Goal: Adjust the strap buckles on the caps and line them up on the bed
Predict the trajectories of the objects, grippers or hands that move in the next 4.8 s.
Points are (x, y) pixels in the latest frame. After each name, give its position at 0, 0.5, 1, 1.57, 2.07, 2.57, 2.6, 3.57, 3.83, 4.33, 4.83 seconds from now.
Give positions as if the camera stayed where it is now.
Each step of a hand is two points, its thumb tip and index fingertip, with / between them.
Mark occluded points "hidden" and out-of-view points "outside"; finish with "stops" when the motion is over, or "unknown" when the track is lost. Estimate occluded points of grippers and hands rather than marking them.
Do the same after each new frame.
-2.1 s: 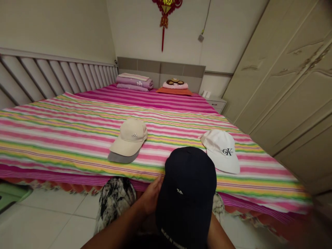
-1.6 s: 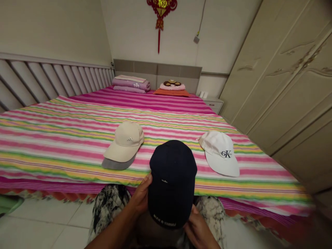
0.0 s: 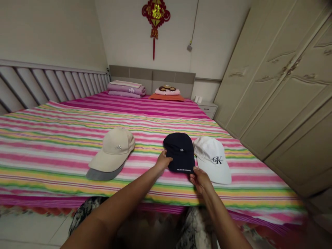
beige baseball cap: (114, 149) (114, 149) (114, 149) (114, 149) (114, 149) (114, 149) (114, 149) (96, 150) (99, 142) (134, 150) (146, 204)
left hand: (173, 158)/(171, 149) (174, 162)/(173, 155) (171, 171)/(171, 165) (137, 189)/(138, 182) (93, 180)/(92, 181) (95, 174)/(93, 166) (94, 174)/(92, 166) (71, 170)/(71, 172) (82, 154)/(80, 154) (127, 193)/(128, 183) (129, 231)/(132, 220)
right hand: (192, 165)/(193, 168) (194, 168)/(196, 171) (195, 173)/(196, 180) (185, 179)/(186, 185) (165, 211)/(168, 215) (163, 211)/(167, 215) (163, 211)/(167, 215) (162, 212)/(166, 217) (162, 213)/(166, 217) (171, 194)/(160, 181) (157, 199)/(156, 189)

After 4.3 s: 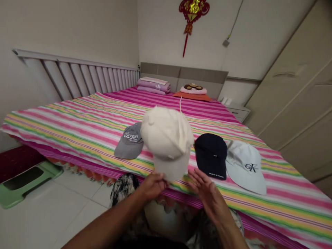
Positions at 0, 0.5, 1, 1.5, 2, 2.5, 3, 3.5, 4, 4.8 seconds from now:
beige baseball cap: (168, 140) (175, 188) (177, 202) (180, 212) (179, 219) (180, 224) stops
left hand: (165, 174)/(164, 166) (161, 205)/(163, 197) (157, 169)/(161, 169) (166, 179)/(169, 177) (173, 183)/(176, 180) (183, 193)/(187, 184) (186, 192)/(190, 185) (185, 187)/(190, 182) (187, 188)/(190, 180) (187, 189)/(191, 182)
right hand: (212, 181)/(196, 170) (194, 184)/(190, 176) (205, 205)/(198, 186) (207, 212)/(199, 191) (214, 221)/(204, 220) (217, 205)/(211, 207) (218, 202)/(215, 211) (208, 192)/(213, 207) (204, 189)/(212, 206) (197, 191)/(200, 199)

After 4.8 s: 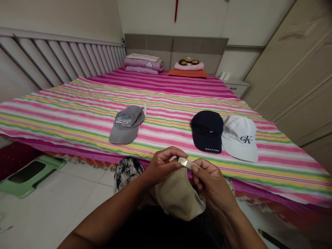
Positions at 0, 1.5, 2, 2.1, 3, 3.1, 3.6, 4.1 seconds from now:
beige baseball cap: (179, 194) (177, 197) (176, 199) (176, 199) (173, 192) (173, 191) (180, 197) (180, 198)
left hand: (182, 165)/(185, 158) (184, 170)/(179, 144) (184, 175)/(181, 150) (184, 173)/(182, 157) (178, 162)/(177, 154) (179, 163)/(177, 154) (186, 169)/(182, 160) (185, 166)/(187, 156)
right hand: (192, 165)/(194, 172) (188, 169)/(189, 177) (188, 169)/(194, 169) (188, 168)/(193, 167) (187, 164)/(186, 167) (186, 165)/(188, 173) (189, 166)/(189, 173) (188, 164)/(192, 174)

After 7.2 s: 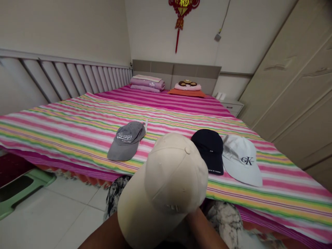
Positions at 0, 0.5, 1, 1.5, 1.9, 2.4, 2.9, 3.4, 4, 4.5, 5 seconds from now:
beige baseball cap: hidden (163, 184) (180, 191) (180, 192) (171, 178) (176, 135) (177, 141) (179, 142) stops

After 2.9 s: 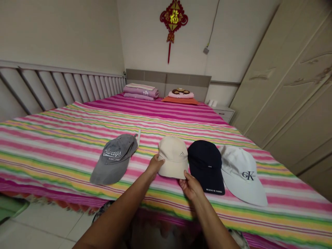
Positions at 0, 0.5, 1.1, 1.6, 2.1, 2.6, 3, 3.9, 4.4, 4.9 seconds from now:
gray cap with white lettering: (115, 158) (115, 158) (115, 158) (115, 158) (110, 156) (113, 153) (149, 191) (155, 206) (169, 241) outside
left hand: (166, 159)/(163, 154) (166, 162)/(166, 158) (146, 186)/(144, 178) (106, 178)/(105, 177) (102, 176)/(99, 176) (104, 174)/(100, 172) (138, 230)/(136, 220) (137, 237)/(140, 232) (138, 202)/(153, 213) (135, 225)/(148, 208)
right hand: (182, 168)/(184, 170) (182, 174)/(185, 175) (185, 220)/(184, 221) (182, 233)/(182, 235) (176, 233)/(177, 235) (169, 234)/(170, 238) (175, 190)/(161, 193) (172, 194)/(169, 189) (190, 214)/(185, 212) outside/(198, 228)

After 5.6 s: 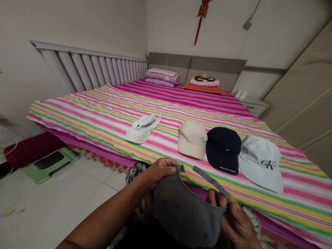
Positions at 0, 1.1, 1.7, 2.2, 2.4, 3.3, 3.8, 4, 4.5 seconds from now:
gray cap with white lettering: (187, 210) (184, 216) (184, 216) (183, 214) (182, 214) (180, 210) (181, 207) stops
left hand: (177, 170)/(179, 167) (190, 177)/(189, 175) (190, 177)/(188, 175) (186, 176)/(186, 174) (184, 174)/(183, 173) (185, 179)/(182, 172) (182, 172)/(180, 179) (184, 173)/(179, 179) (187, 181)/(187, 178)
right hand: (231, 203)/(223, 206) (199, 177)/(197, 185) (193, 179)/(193, 189) (192, 177)/(191, 186) (192, 175)/(192, 183) (189, 182)/(189, 171) (185, 182)/(184, 174) (187, 183)/(187, 177) (192, 179)/(194, 177)

